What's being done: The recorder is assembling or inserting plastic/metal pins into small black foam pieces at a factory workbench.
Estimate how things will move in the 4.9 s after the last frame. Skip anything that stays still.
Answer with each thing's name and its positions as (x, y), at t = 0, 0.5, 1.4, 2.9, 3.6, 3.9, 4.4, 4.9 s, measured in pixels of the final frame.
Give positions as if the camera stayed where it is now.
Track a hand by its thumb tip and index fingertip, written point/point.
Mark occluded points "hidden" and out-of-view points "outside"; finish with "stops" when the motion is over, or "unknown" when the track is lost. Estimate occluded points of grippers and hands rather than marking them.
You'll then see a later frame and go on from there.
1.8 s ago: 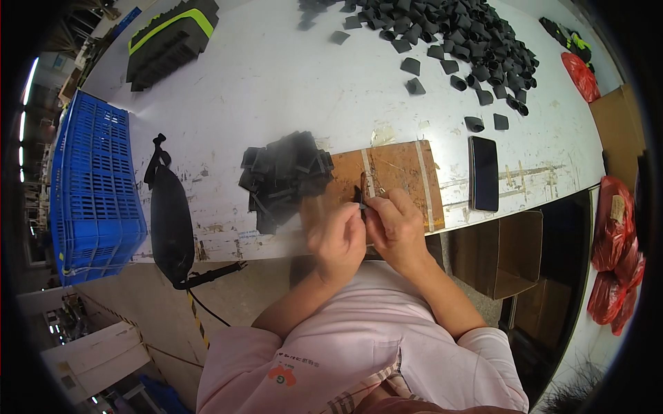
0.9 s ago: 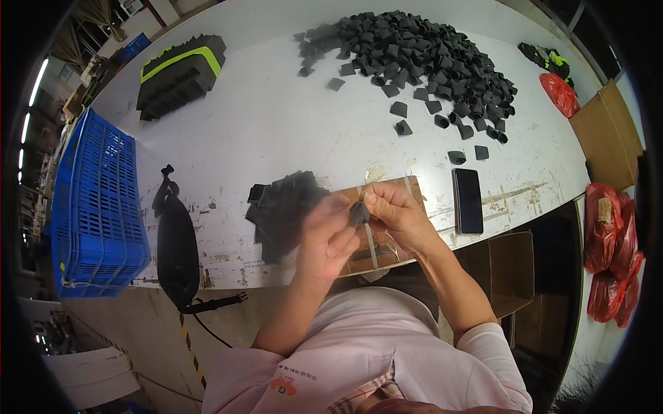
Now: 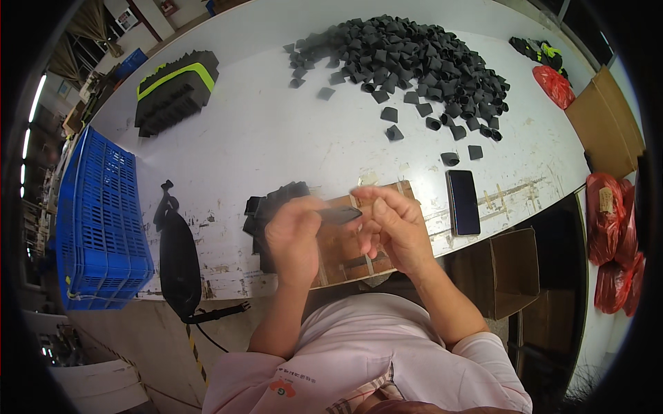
small black sleeve piece: (340, 215) (334, 215) (346, 212) (413, 130) stops
small black sleeve piece: hidden hidden hidden hidden (349, 234) (350, 238) (339, 210) (355, 217)
left hand: (314, 216)/(315, 206) (315, 216)/(317, 206) (336, 209)/(335, 207) (290, 212)/(293, 213) (338, 234)/(334, 230) (338, 238)/(335, 225) (320, 207)/(324, 193) (345, 215)/(347, 201)
right hand: (371, 206)/(355, 205) (345, 225)/(350, 210) (344, 219)/(353, 220) (359, 251)/(361, 262) (360, 235)/(362, 225) (362, 235)/(359, 236) (345, 197)/(349, 213) (346, 238)/(360, 208)

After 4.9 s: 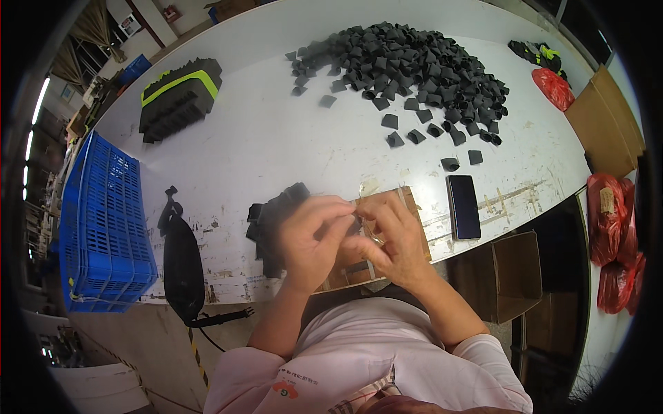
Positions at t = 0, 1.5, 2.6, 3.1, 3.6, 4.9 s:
small black sleeve piece: (355, 223) (334, 219) (425, 145) stops
left hand: (345, 220)/(347, 207) (335, 223)/(339, 223) (292, 223)/(291, 214) (330, 245)/(332, 238) (343, 246)/(345, 246) (342, 245)/(339, 243)
right hand: (347, 242)/(361, 213) (352, 225)/(356, 220) (359, 256)/(361, 249) (363, 256)/(364, 251) (369, 262)/(369, 253) (361, 252)/(356, 236)

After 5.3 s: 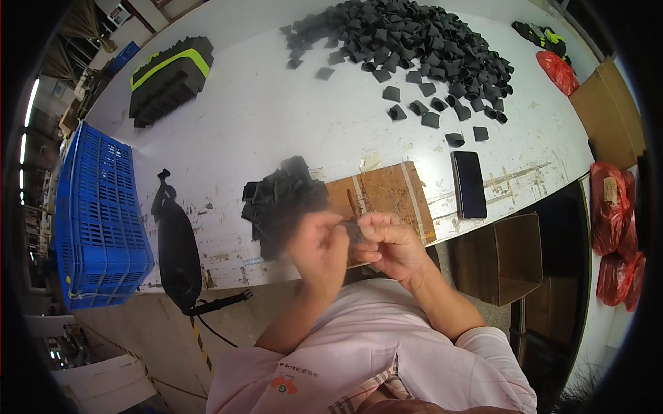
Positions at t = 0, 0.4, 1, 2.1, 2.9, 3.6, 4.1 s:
small black sleeve piece: (353, 232) (343, 199) (341, 196) (329, 193) (398, 118) (412, 114) (412, 114)
left hand: (336, 227)/(334, 218) (321, 194)/(326, 182) (327, 197)/(328, 187) (303, 186)/(314, 180) (307, 190)/(306, 183) (297, 184)/(292, 183) (292, 174)/(294, 180)
right hand: (368, 228)/(366, 231) (351, 180)/(353, 200) (350, 177)/(350, 200) (348, 210)/(356, 189) (405, 127)/(392, 146) (373, 232)/(374, 244) (366, 236)/(369, 245)

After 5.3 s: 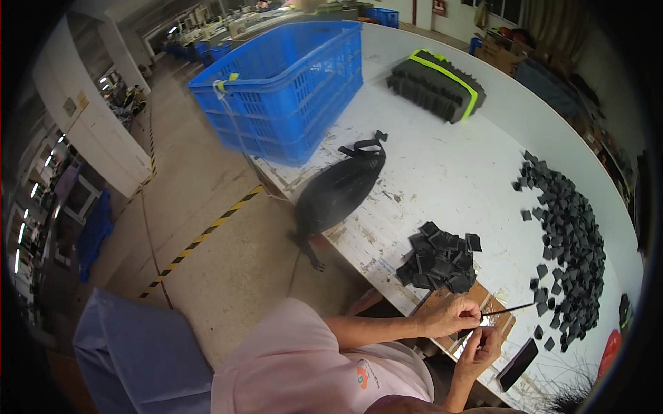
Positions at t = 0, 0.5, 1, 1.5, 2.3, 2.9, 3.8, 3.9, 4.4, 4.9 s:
small black sleeve piece: (480, 319) (468, 329) (480, 320) (494, 319) (506, 299) (513, 295) (511, 298) (511, 300) (513, 296) (540, 295)
left hand: (476, 322)/(471, 323) (464, 322)/(460, 321) (471, 321)/(472, 321) (485, 309)/(492, 303) (503, 284)/(507, 283) (512, 281)/(512, 282) (503, 285)/(501, 284) (504, 291)/(503, 286) (512, 295)/(513, 291) (461, 292)/(458, 276)
right hand: (481, 328)/(479, 335) (467, 334)/(469, 337) (471, 329)/(479, 328) (501, 322)/(496, 326) (518, 296)/(502, 308) (501, 309)/(520, 301) (506, 306)/(513, 308) (506, 307)/(512, 306) (507, 303)/(512, 308) (521, 317)/(508, 317)

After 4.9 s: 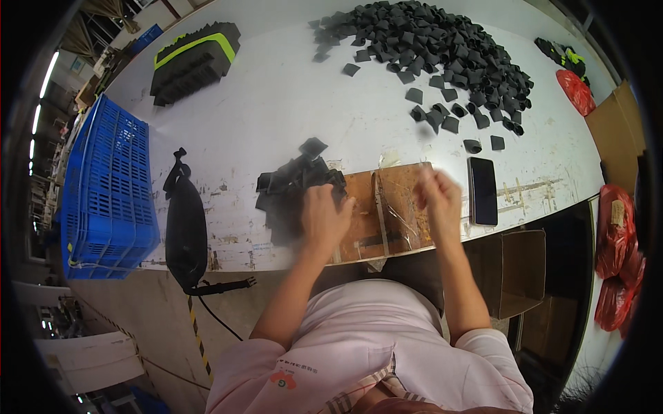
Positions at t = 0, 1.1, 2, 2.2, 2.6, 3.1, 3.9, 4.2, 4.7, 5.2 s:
small black sleeve piece: hidden (341, 215) (365, 238) (366, 230) (356, 230) (361, 225) (371, 214) (365, 215) stops
left hand: (348, 199)/(331, 190) (339, 221)/(335, 219) (356, 225)/(353, 230) (356, 225)/(354, 231) (348, 226)/(345, 230) (357, 224)/(351, 227) (394, 237)/(405, 232) (402, 241)/(399, 232) (372, 241)/(373, 226) (367, 236)/(358, 228)
right hand: (424, 171)/(414, 180) (352, 231)/(356, 227) (364, 219)/(370, 223) (372, 211)/(375, 216) (352, 223)/(351, 210) (371, 206)/(378, 190) (387, 223)/(386, 203) (378, 235)/(372, 217) (387, 225)/(379, 208) (376, 233)/(377, 223)

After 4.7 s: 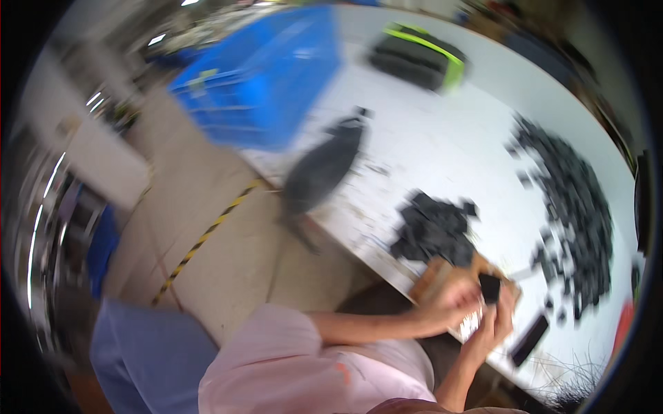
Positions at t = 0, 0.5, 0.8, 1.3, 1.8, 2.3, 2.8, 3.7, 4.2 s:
small black sleeve piece: (489, 288) (487, 288) (491, 286) (488, 288) (482, 295) (496, 294) (513, 263) (515, 266) (519, 272)
left hand: (479, 308)/(483, 299) (476, 302)/(475, 292) (478, 304)/(480, 293) (474, 300)/(481, 292) (481, 288)/(483, 281) (487, 282)/(495, 272) (504, 245)/(514, 246) (510, 261)/(514, 257) (516, 262)/(521, 257)
right hand: (489, 306)/(495, 290) (481, 305)/(492, 299) (482, 304)/(491, 299) (485, 298)/(484, 298) (485, 302)/(492, 299) (514, 289)/(502, 302) (529, 258)/(515, 271) (507, 280)/(523, 272) (511, 278)/(520, 274)

